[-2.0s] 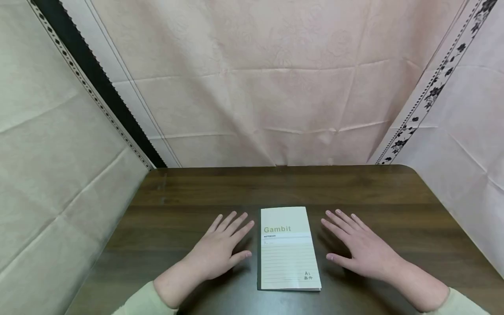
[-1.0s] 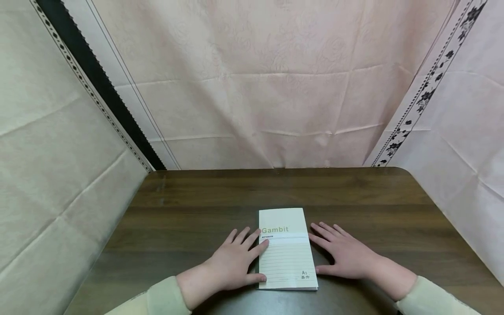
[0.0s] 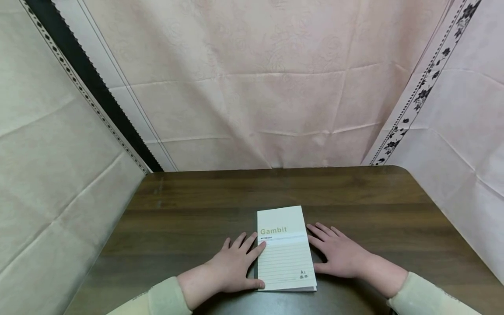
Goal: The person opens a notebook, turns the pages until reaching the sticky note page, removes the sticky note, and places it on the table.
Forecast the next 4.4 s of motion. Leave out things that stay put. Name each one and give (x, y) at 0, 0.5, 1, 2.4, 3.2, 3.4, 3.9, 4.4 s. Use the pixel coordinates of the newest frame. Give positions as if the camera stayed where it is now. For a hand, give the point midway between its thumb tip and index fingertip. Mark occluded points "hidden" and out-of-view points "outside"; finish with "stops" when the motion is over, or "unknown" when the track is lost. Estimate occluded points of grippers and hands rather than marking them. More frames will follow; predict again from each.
Gambit lined notebook: (285, 249) (285, 249) (286, 251) (283, 252) (266, 251) (261, 250) (255, 250) (254, 250)

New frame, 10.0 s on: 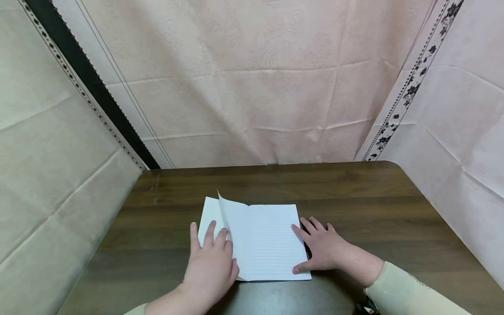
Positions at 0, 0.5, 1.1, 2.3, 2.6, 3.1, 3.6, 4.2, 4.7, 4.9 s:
left hand: (228, 255) (200, 254) (195, 256) (195, 269) (197, 264) (225, 250) (250, 236) stops

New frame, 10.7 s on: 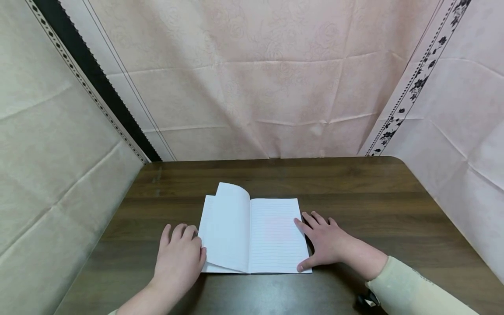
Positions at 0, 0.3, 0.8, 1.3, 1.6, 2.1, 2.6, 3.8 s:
left hand: (197, 253) (194, 262) (194, 266) (203, 255) (227, 249) (247, 236) (252, 230) unknown

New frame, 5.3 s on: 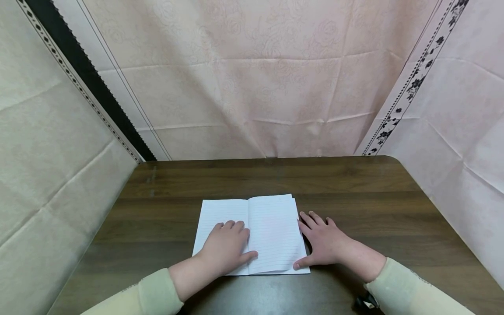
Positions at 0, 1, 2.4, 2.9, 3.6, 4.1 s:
left hand: (248, 247) (260, 266) (248, 235) (233, 233) (203, 245) (195, 256)

